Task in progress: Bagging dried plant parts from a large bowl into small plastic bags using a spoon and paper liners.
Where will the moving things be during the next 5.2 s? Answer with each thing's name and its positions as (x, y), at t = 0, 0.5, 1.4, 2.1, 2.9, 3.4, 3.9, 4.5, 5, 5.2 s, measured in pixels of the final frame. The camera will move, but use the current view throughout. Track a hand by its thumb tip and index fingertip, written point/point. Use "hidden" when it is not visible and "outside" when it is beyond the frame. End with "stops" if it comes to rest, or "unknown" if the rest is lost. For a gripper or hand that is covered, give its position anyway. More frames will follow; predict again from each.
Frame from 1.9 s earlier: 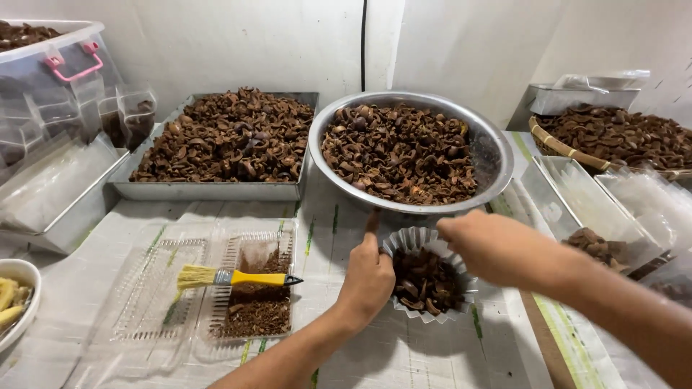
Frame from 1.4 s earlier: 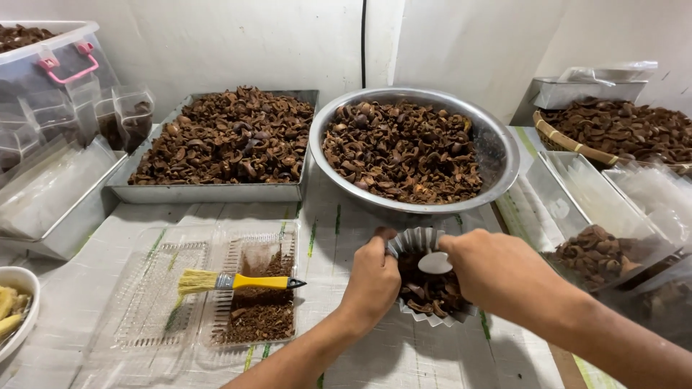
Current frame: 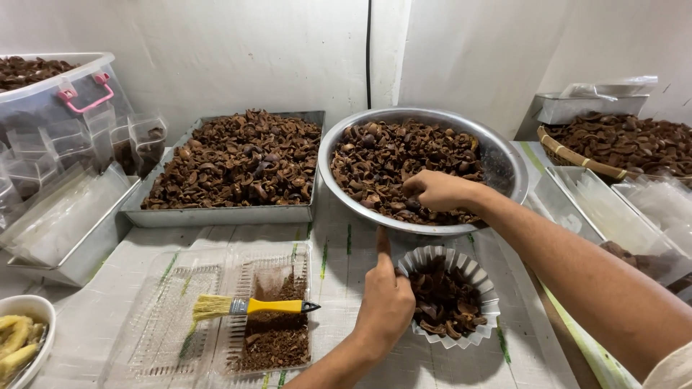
white plastic spoon: hidden hidden (429, 194) (459, 215) (431, 199) (419, 192) (446, 187) (460, 242) (457, 199) (420, 206)
right hand: (425, 198)/(402, 201) (400, 197)/(401, 208) (435, 188)/(425, 197) (485, 207)/(487, 238) (425, 203)/(414, 214) (416, 187)/(424, 198) (438, 184)/(446, 195) (472, 237)/(474, 249) (473, 198)/(468, 203) (430, 202)/(426, 203)

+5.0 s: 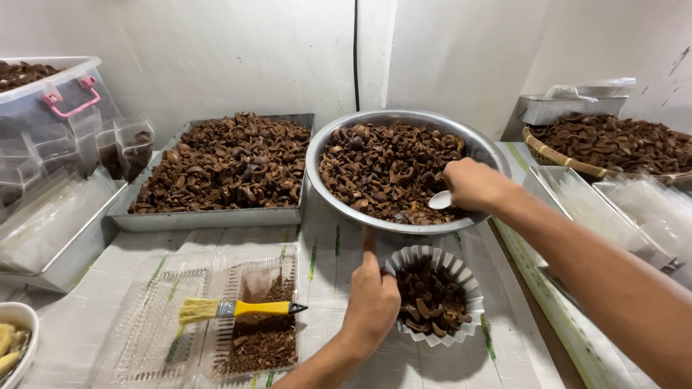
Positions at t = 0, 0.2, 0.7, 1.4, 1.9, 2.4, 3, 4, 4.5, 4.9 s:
white plastic spoon: (443, 199) (407, 206) (408, 197) (408, 182) (447, 231) (449, 221) (450, 283) (520, 331) (499, 333) (537, 306)
white fluted liner cup: (431, 295) (431, 295) (431, 295) (431, 295) (431, 295) (431, 295) (431, 296) (459, 314) (457, 314) (454, 310)
left hand: (385, 282)/(392, 280) (385, 284)/(394, 279) (386, 285)/(396, 279) (386, 283)/(395, 279) (388, 279)/(396, 279) (386, 279)/(391, 280) (386, 281)/(402, 279) (413, 288)/(424, 278) (412, 291)/(418, 286) (411, 286)/(416, 279)
right hand: (459, 197)/(454, 203) (417, 202)/(414, 203) (405, 191)/(401, 201) (416, 181)/(424, 193) (470, 231)/(466, 242) (470, 228)/(467, 236) (464, 281)/(476, 297) (528, 351)/(522, 330) (507, 357)/(497, 339) unknown

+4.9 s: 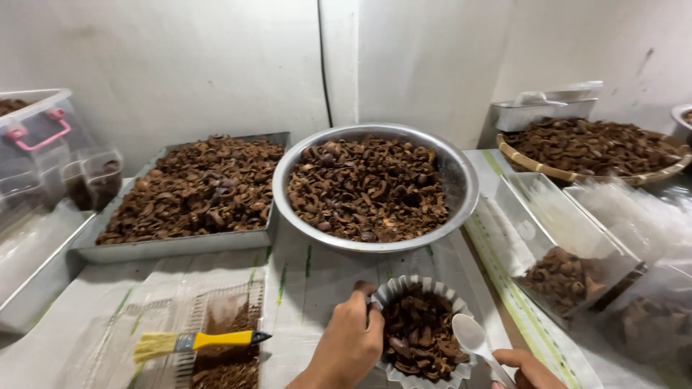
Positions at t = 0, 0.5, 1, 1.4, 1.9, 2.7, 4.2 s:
white plastic spoon: (514, 321) (579, 259) (580, 125) (534, 169) (545, 189) (570, 122) (600, 184)
white fluted liner cup: (422, 332) (420, 328) (416, 324) (412, 319) stops
left hand: (379, 307)/(385, 299) (373, 304)/(382, 307) (369, 302)/(376, 299) (365, 299)/(372, 303) (367, 298)/(365, 313) (365, 300)/(374, 301) (366, 302)/(365, 315)

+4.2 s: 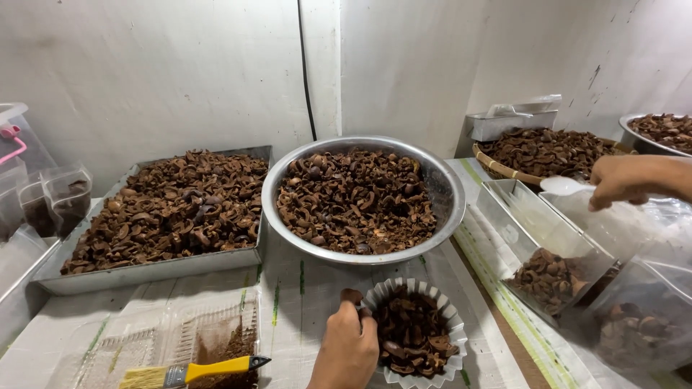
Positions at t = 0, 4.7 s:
white plastic spoon: (569, 186) (509, 353)
white fluted liner cup: (412, 332) (439, 368)
left hand: (364, 318)/(364, 331) outside/(353, 388)
right hand: (593, 207)/(606, 207) (495, 376)/(411, 360)

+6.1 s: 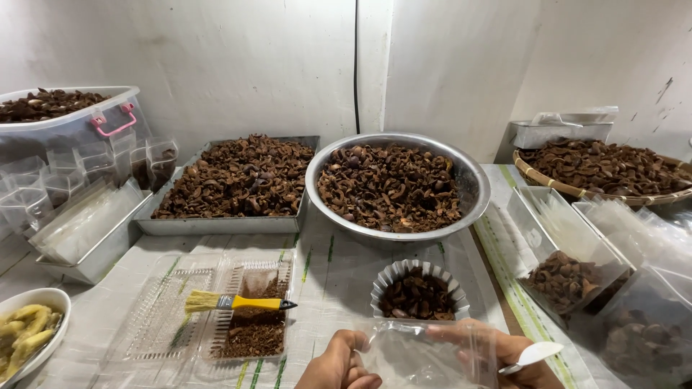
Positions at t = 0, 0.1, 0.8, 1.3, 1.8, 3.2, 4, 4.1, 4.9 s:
white plastic spoon: (530, 359) (533, 358) (473, 321) (490, 273) (488, 305) (490, 325) (503, 309) (498, 317) (501, 335)
small clear plastic bag: (426, 352) (428, 353) (420, 337) (366, 311) (375, 309) stops
left hand: (362, 346)/(360, 353) (367, 345)/(361, 355) (424, 366)/(409, 285) (390, 350)/(358, 303) (401, 351)/(380, 297) (400, 354)/(382, 291) (399, 363)/(385, 286) (399, 362)/(384, 284) (400, 359)/(381, 277)
right hand: (454, 378)/(428, 328) (464, 365)/(434, 327) (422, 346)/(386, 315) (472, 300)/(472, 274) (478, 327)/(476, 306) (496, 343)/(499, 325) (523, 316)/(511, 310) (517, 323)/(506, 318) (517, 332)/(504, 324)

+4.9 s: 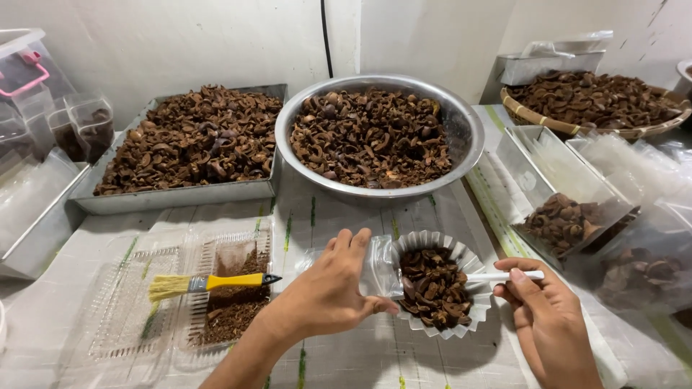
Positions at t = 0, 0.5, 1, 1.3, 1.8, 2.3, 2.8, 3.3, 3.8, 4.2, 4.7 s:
white plastic spoon: (497, 277) (497, 273) (497, 274) (492, 273) (491, 277) (488, 277) (474, 258) (401, 256) (465, 280) (475, 266) (489, 275)
small clear plastic bag: (365, 267) (386, 258) (378, 255) (366, 255) (365, 260) (371, 261) (365, 258) (365, 258) (359, 263) stops
white fluted liner cup: (437, 283) (437, 283) (447, 273) (433, 278) (431, 288) stops
left hand: (398, 314)/(371, 231) (403, 309)/(378, 266) (397, 300)/(373, 255) (388, 300)/(352, 264) (388, 305)/(363, 262) (396, 305)/(371, 261) (395, 303)/(373, 242) (394, 300)/(374, 252) (377, 313)/(359, 265) (376, 313)/(361, 261) (378, 314)/(364, 258)
right hand: (514, 273)/(500, 266) (504, 279)/(500, 266) (497, 280)/(487, 269) (487, 283)/(478, 262) (528, 267)/(502, 269) (539, 268)/(513, 265) (535, 247)/(508, 247) (434, 268)/(410, 258) (510, 308)/(487, 293) (514, 298)/(495, 277) (528, 286)/(504, 275)

